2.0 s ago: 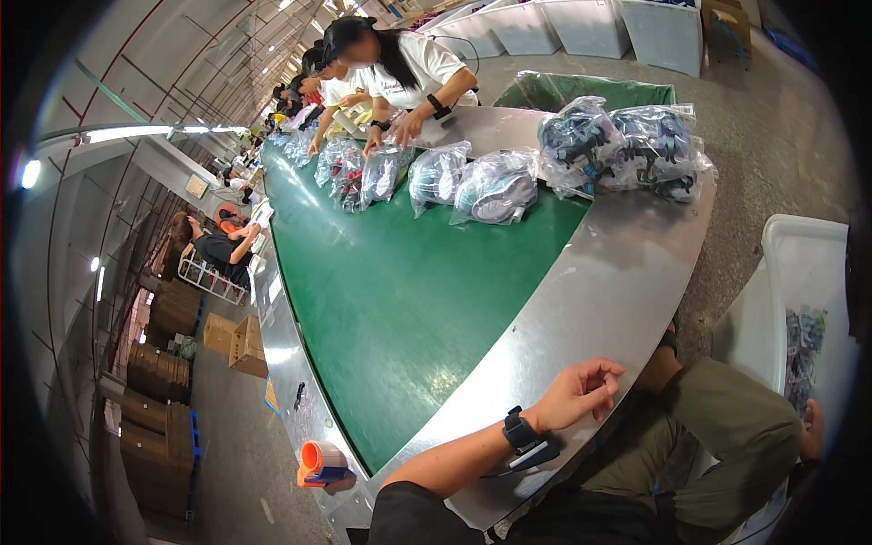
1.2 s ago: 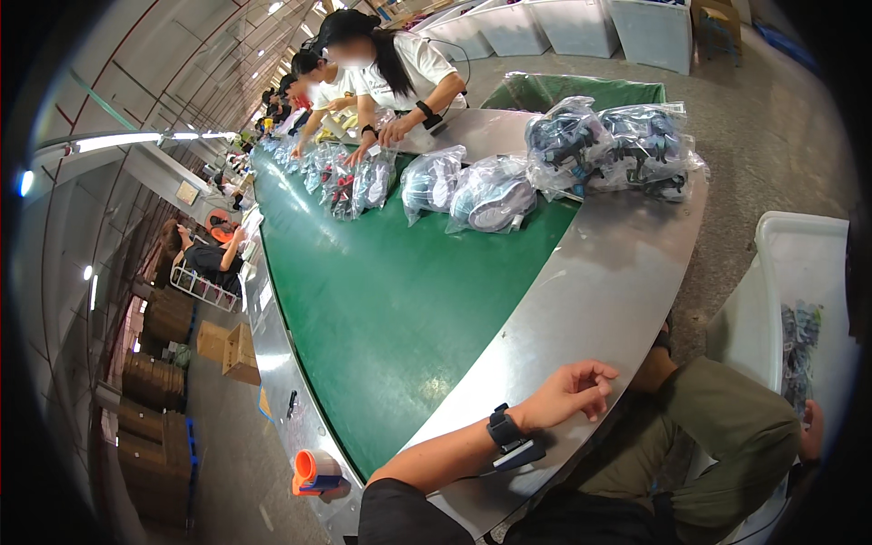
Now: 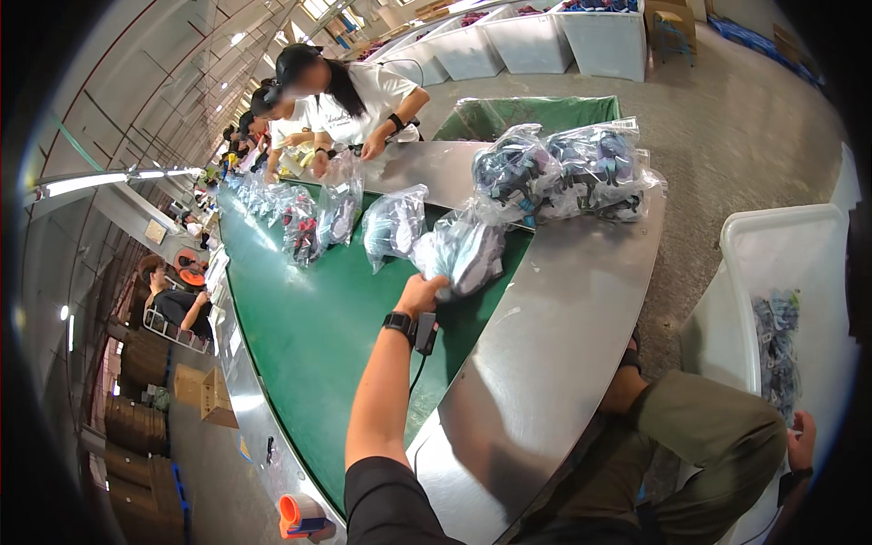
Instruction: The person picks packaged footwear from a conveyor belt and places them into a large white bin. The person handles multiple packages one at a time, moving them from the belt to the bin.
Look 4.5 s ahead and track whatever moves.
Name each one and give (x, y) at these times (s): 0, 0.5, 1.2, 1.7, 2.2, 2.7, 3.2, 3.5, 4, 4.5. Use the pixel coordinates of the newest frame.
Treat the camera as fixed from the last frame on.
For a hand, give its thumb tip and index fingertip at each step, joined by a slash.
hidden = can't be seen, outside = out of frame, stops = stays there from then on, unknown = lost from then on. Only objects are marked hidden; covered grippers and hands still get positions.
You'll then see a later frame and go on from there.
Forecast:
bagged pair of light blue and purple sandals: (461, 251) (499, 320) (519, 287) (559, 297) (712, 375) (764, 448) (775, 354) stops
bagged pair of light blue and purple sandals: (395, 226) (395, 226) (395, 226) (395, 226) (395, 226) (395, 226) (395, 226) (395, 226) (432, 236) (452, 244)
left hand: (446, 281)/(440, 285) (446, 350)/(435, 334) (501, 302)/(461, 290) (542, 319)/(528, 292) (725, 426)/(720, 373) (565, 408)/(565, 384) (543, 414)/(546, 398) (538, 404)/(538, 388) (429, 264)/(407, 253) (437, 267)/(431, 275)
right hand: (790, 436)/(800, 412) (795, 426)/(804, 404) (805, 413)/(816, 379) (774, 449)/(794, 408) (759, 447)/(780, 420) (782, 464)/(796, 445) (807, 393)/(821, 379) (793, 430)/(799, 418) (793, 445)/(799, 432) (797, 444)/(803, 430)

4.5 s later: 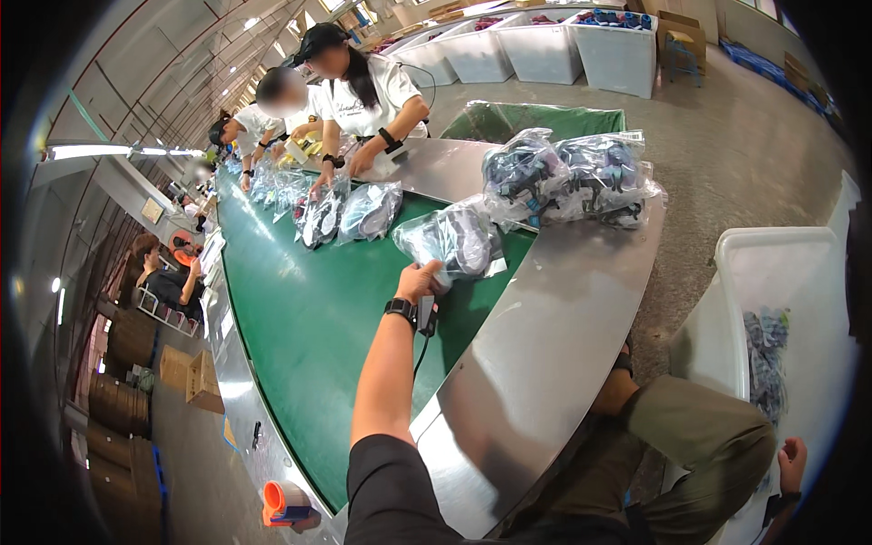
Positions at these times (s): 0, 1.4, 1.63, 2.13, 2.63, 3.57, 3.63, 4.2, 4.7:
bagged pair of light blue and purple sandals: (452, 241) (685, 411) (760, 413) (766, 466) (806, 375) stops
left hand: (438, 261)/(431, 269) (651, 416)/(650, 371) (684, 429)/(685, 384) (568, 402)/(569, 386) (560, 400)/(561, 389) (589, 410)/(593, 393) (589, 410)/(595, 394) (592, 415)/(600, 401) unknown
right hand: (783, 455)/(790, 442) (689, 463)/(698, 430) (754, 444)/(769, 415) (753, 488)/(768, 469) (797, 419)/(814, 396) (805, 378)/(790, 360) (793, 369)/(768, 353) (696, 335)/(675, 344) (699, 342)/(676, 350)

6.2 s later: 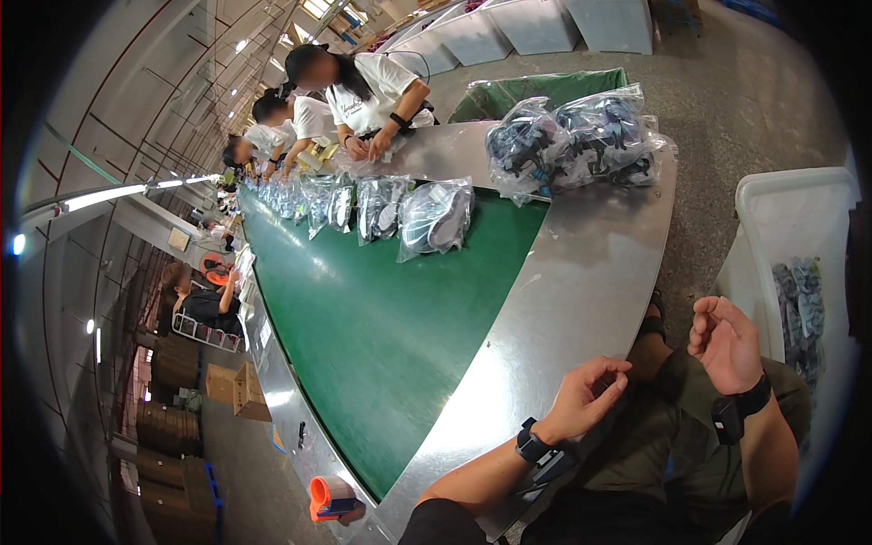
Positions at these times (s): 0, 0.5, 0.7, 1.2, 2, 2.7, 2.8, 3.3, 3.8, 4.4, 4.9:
bagged pair of light blue and purple sandals: (436, 218) (436, 218) (436, 218) (436, 218) hidden hidden hidden (509, 292) (615, 310) (823, 339) (800, 435)
left hand: (620, 382)/(627, 367) (621, 381)/(627, 368) (621, 381)/(628, 368) (617, 385)/(625, 368) (528, 225)/(520, 209) (482, 240)/(478, 230) (451, 270)/(447, 259) (466, 301)/(447, 283) (545, 330)/(548, 293) (736, 400)/(735, 336) (600, 376)/(599, 355)
right hand: (725, 299)/(703, 308) (724, 299)/(704, 307) (725, 299)/(704, 307) (721, 299)/(699, 310) (675, 282)/(660, 294) (673, 291)/(663, 311) (678, 300)/(669, 321) (700, 312)/(691, 327) (654, 381)/(668, 331) (817, 374)/(832, 353) (798, 447)/(813, 424)

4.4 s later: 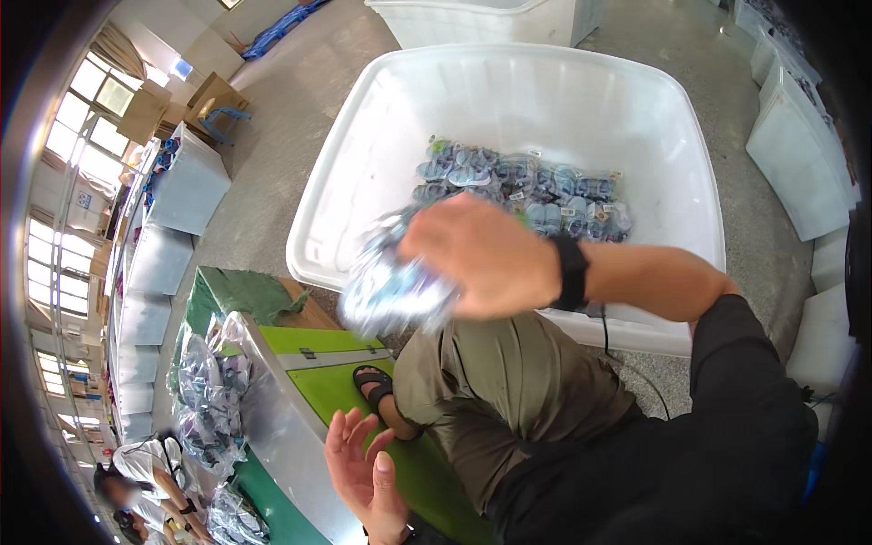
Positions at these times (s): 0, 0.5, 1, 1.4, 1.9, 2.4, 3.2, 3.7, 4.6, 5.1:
bagged pair of light blue and purple sandals: (402, 277) (574, 227) (515, 164) stops
bagged pair of black and red sandals: (228, 530) (228, 530) (228, 530) (228, 530) (243, 507) (253, 507) (309, 525) (309, 519) (309, 509) (309, 509)
bagged pair of black and red sandals: outside outside outside outside outside outside outside outside (234, 521) (244, 513)
left hand: (378, 454)/(339, 415) (368, 493)/(357, 481) (369, 500)/(359, 489) (322, 513)/(308, 509) (259, 519)/(255, 531) (275, 522)/(274, 535) (312, 540)/(309, 533) (315, 535)/(309, 532) (245, 511)/(237, 521) (248, 523)/(259, 513)
right hand: (443, 287)/(426, 260) (585, 227)/(570, 200) (545, 181)/(537, 159) (482, 228)/(470, 222) (386, 339)/(384, 347) (413, 405)/(402, 399) (420, 422)/(404, 412) (422, 422)/(407, 411) (428, 398)/(422, 387) (430, 409)/(418, 398)

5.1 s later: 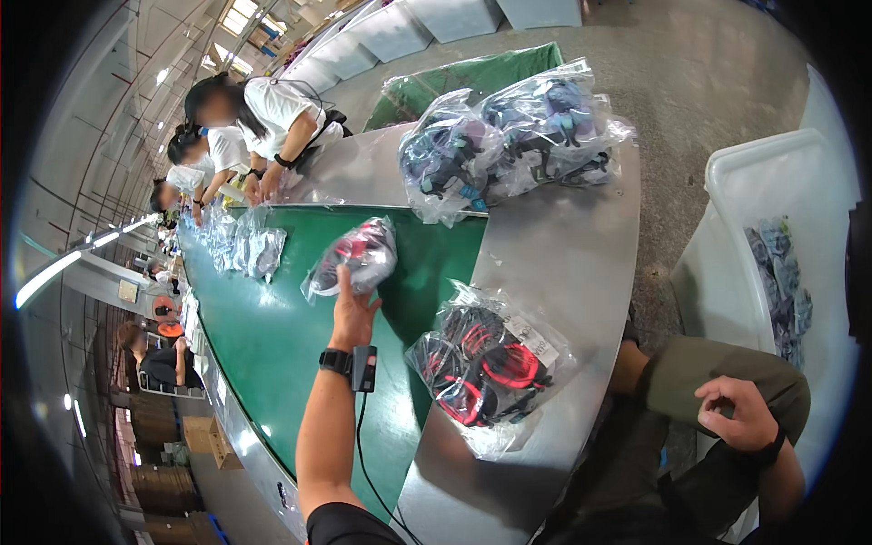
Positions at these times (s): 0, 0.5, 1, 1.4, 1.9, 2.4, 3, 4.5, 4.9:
bagged pair of black and red sandals: (488, 368) (488, 368) (488, 368) (488, 368) (566, 400) (709, 475) (822, 266) (736, 363) (789, 348)
bagged pair of black and red sandals: (352, 259) (365, 262) (351, 342) (400, 421) (455, 473) (518, 476) (704, 293) (652, 389) (703, 362)
left hand: (340, 271)/(354, 267) (334, 267)/(347, 258) (314, 347)/(325, 319) (348, 404)/(376, 384) (421, 448)/(455, 419) (445, 466)/(478, 426) (621, 309)/(637, 297) (647, 358)/(631, 373) (676, 314)/(660, 338)

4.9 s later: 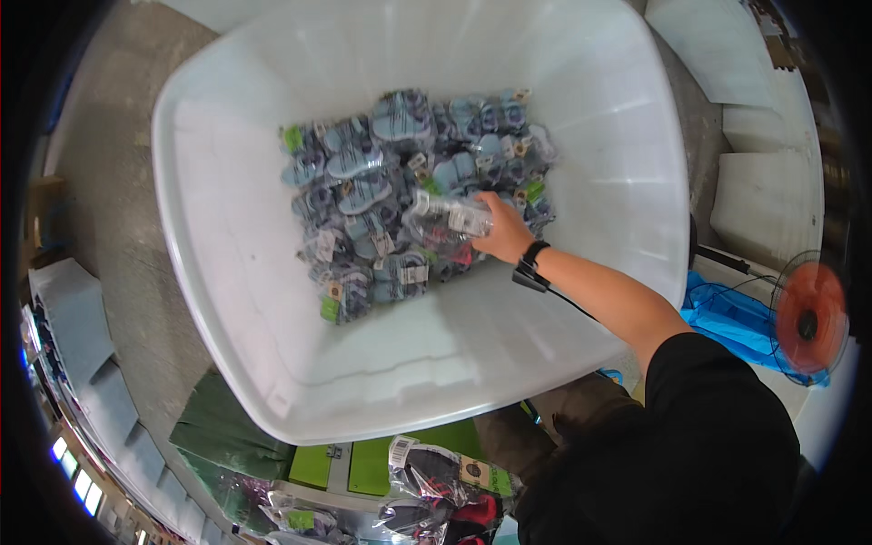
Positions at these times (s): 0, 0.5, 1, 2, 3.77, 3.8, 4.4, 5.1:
bagged pair of black and red sandals: (447, 225) (633, 385) (787, 404) (795, 252) outside outside hidden hidden
bagged pair of black and red sandals: (447, 495) (427, 517) (529, 474) (766, 250) hidden hidden hidden hidden
left hand: (415, 505)/(425, 485) outside/(398, 524) outside/(491, 479) (776, 272)/(757, 243) unknown
right hand: (474, 239)/(479, 199) (649, 389)/(705, 311) (761, 415)/(808, 372) (801, 261)/(794, 258) outside outside unknown

